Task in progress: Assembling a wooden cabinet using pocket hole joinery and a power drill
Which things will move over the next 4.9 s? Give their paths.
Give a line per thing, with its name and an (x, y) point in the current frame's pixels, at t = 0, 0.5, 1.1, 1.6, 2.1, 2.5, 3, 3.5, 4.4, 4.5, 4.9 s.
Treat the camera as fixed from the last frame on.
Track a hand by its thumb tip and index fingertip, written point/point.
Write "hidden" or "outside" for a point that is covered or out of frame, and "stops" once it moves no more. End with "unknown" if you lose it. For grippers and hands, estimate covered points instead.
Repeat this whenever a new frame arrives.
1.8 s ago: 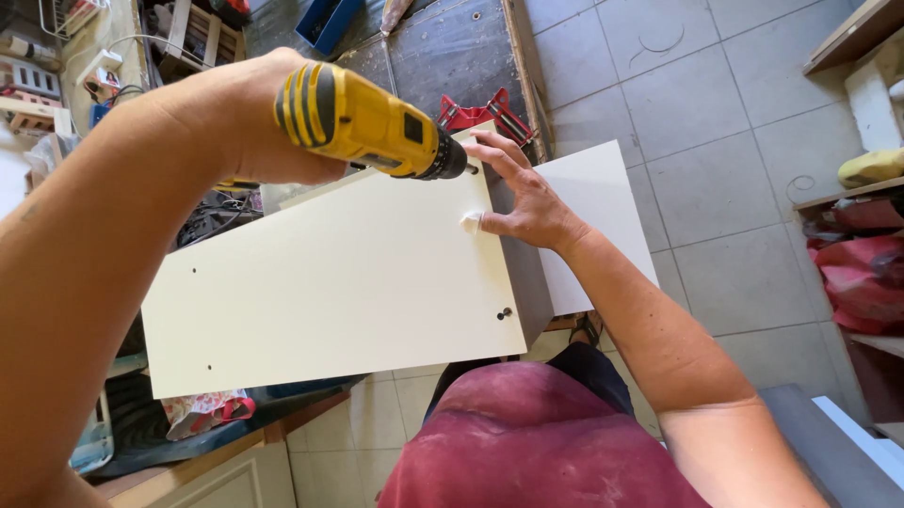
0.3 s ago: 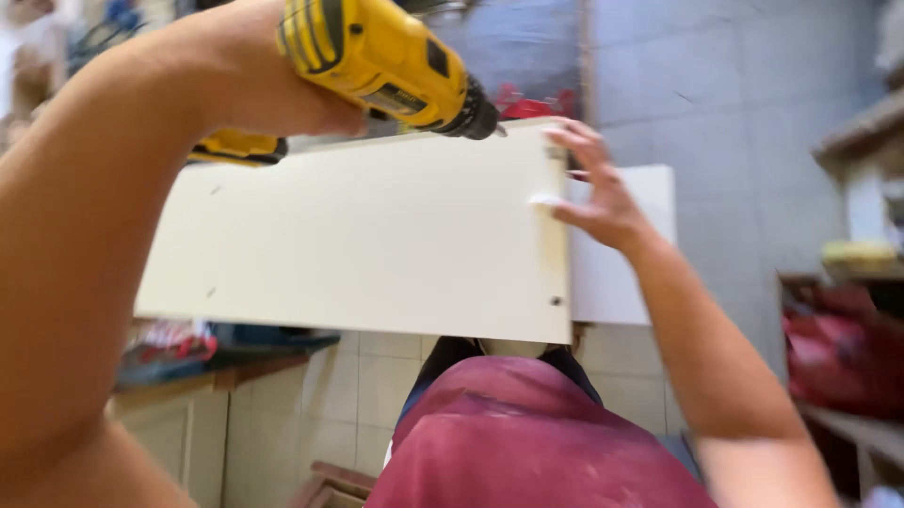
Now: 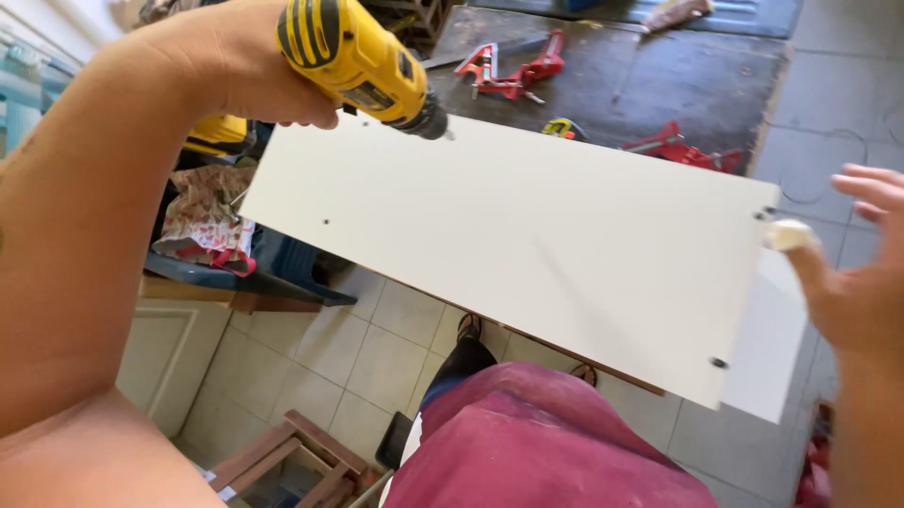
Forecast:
yellow cordless drill: (346, 68) (264, 49) (272, 37) (289, 25) (283, 20) (289, 24) (237, 42) (204, 163) (200, 167) (196, 169) (190, 172)
long white panel with connector bolts: (501, 247) (501, 247) (501, 247) (501, 247) (501, 247) (501, 247) (501, 247) (501, 247) (501, 247) (501, 247) (493, 210)
left hand: (322, 121)/(343, 85) (234, 79)/(260, 60) (235, 51)/(260, 53) (247, 37)/(274, 43) (242, 39)/(258, 41) (249, 44)/(274, 44) (145, 74)/(170, 78) (163, 169)/(177, 174) (165, 169)/(179, 172) (157, 167)/(177, 172) (153, 171)/(179, 175)
right hand: (769, 228)/(822, 181) (389, 156)/(400, 101) (378, 153)/(369, 117) (364, 153)/(369, 103) (360, 153)/(371, 107) (359, 151)/(371, 109) (362, 148)/(363, 95) (356, 150)/(356, 99) (358, 151)/(356, 102) (373, 134)/(376, 88) (470, 117)/(508, 152)

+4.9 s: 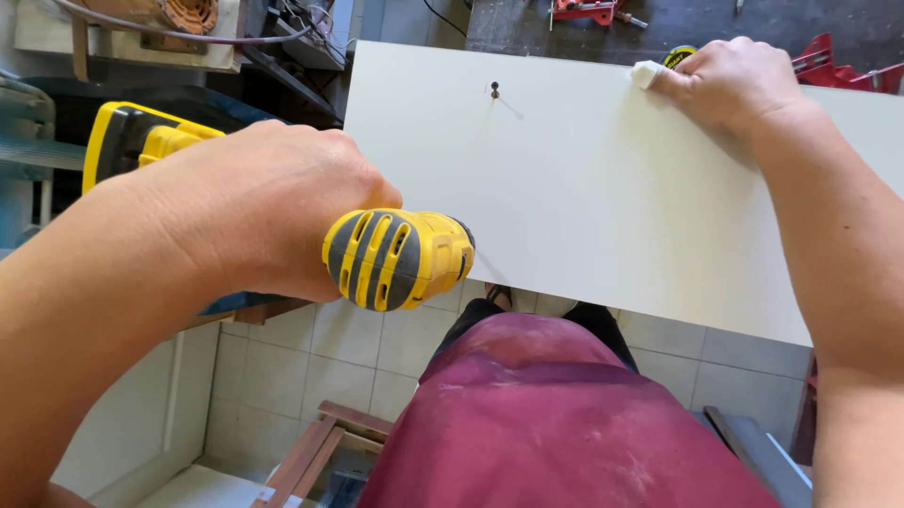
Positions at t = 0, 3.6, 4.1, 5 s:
yellow cordless drill: (376, 251) (720, 230) (745, 245) (745, 245)
long white panel with connector bolts: (664, 190) hidden outside outside
left hand: (329, 268)/(352, 257) (696, 250)/(701, 211) outside outside

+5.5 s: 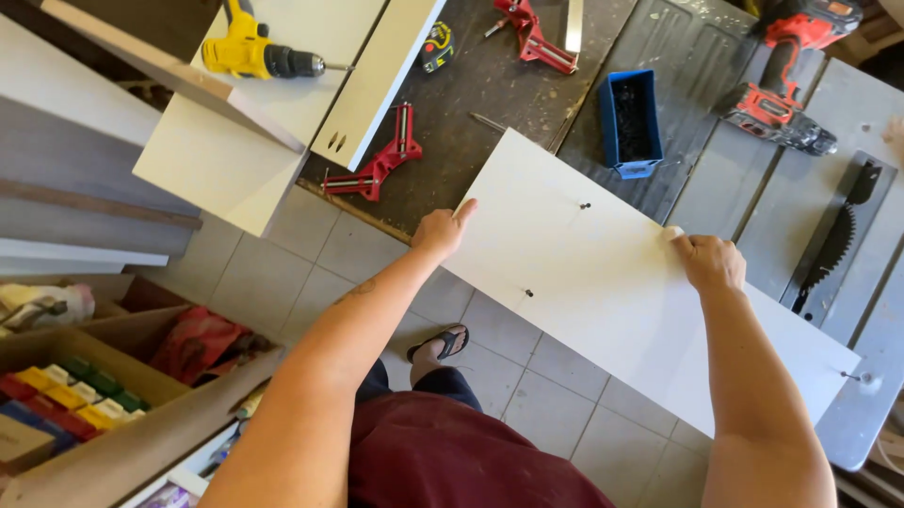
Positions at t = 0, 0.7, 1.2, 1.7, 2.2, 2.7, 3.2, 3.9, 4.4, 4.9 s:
long white panel with connector bolts: (636, 282) (638, 282) (610, 278) (610, 278) (610, 278) (610, 278) (610, 278) hidden hidden hidden
left hand: (480, 203)/(460, 232) (477, 217)/(458, 231) (231, 293)/(233, 295) (146, 267)/(150, 295) (40, 165)/(52, 206) outside/(5, 129) outside outside outside outside
right hand: (672, 232)/(681, 252) (665, 233)/(682, 227) (436, 285)/(428, 289) (75, 180)/(84, 185) outside outside outside outside outside outside

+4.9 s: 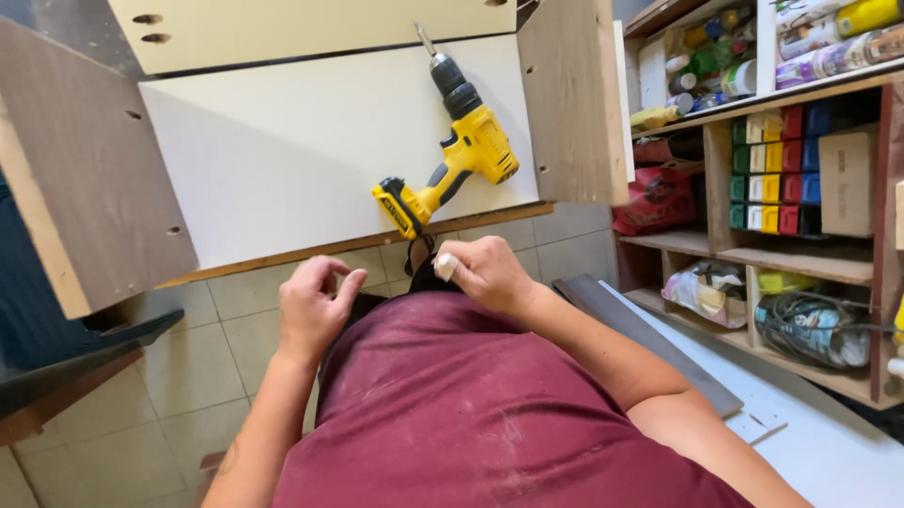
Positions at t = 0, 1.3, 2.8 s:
yellow cordless drill: (458, 162) (380, 174) (346, 185)
left hand: (362, 272)/(350, 273) (348, 211)/(355, 175) (118, 209)/outside
right hand: (439, 262)/(442, 272) (441, 244)/(446, 197) (579, 133)/(617, 44)

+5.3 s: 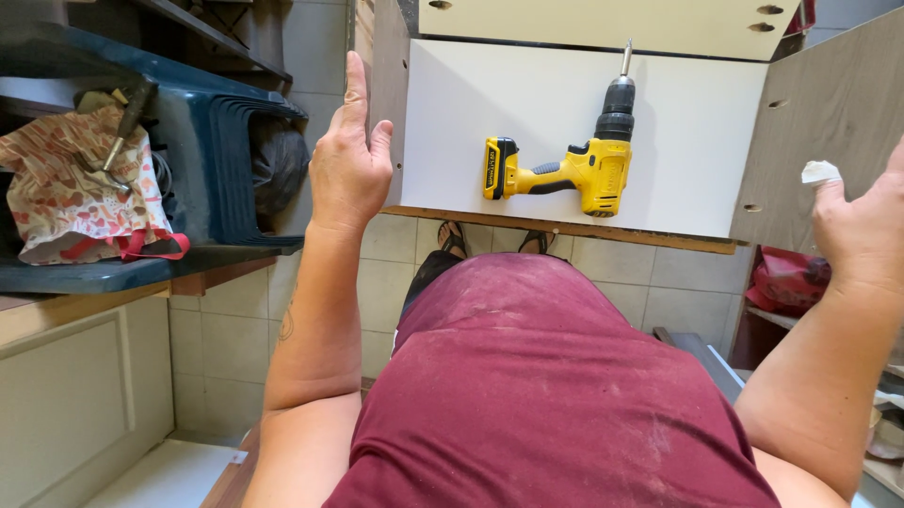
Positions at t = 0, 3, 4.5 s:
left hand: (383, 128)/(351, 60) (385, 127)/(352, 58) (379, 123)/(353, 85)

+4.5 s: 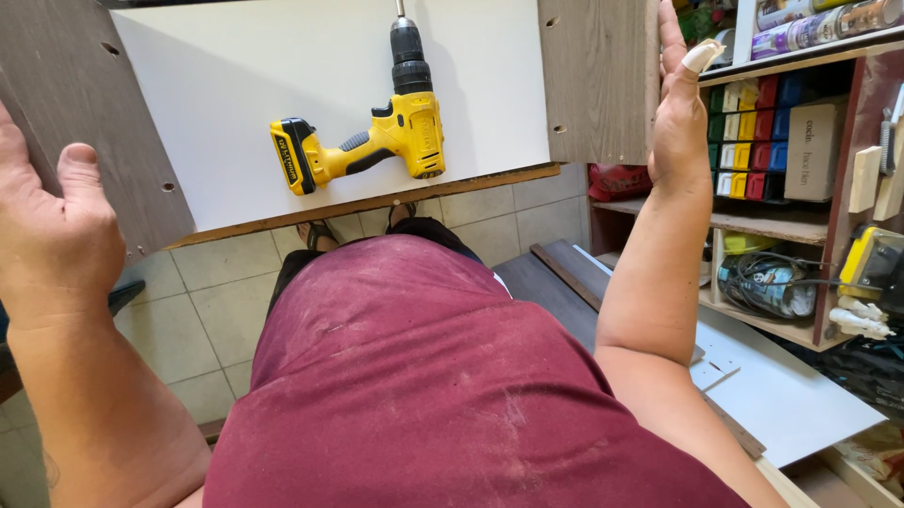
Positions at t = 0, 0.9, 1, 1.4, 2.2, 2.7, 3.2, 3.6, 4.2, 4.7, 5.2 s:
yellow cordless drill: (381, 138) (381, 138) (381, 138) (381, 138) (381, 138) (381, 138) (380, 130) (362, 37) outside outside outside
right hand: (711, 57)/(664, 2) (730, 54)/(655, 9) (730, 55)/(655, 9) (733, 52)/(649, 12) (720, 49)/(649, 11) (728, 39)/outside (674, 101)/(650, 105) (495, 162)/(484, 157) (492, 130)/(494, 125) (489, 127)/(491, 126) (483, 135)/(484, 133)

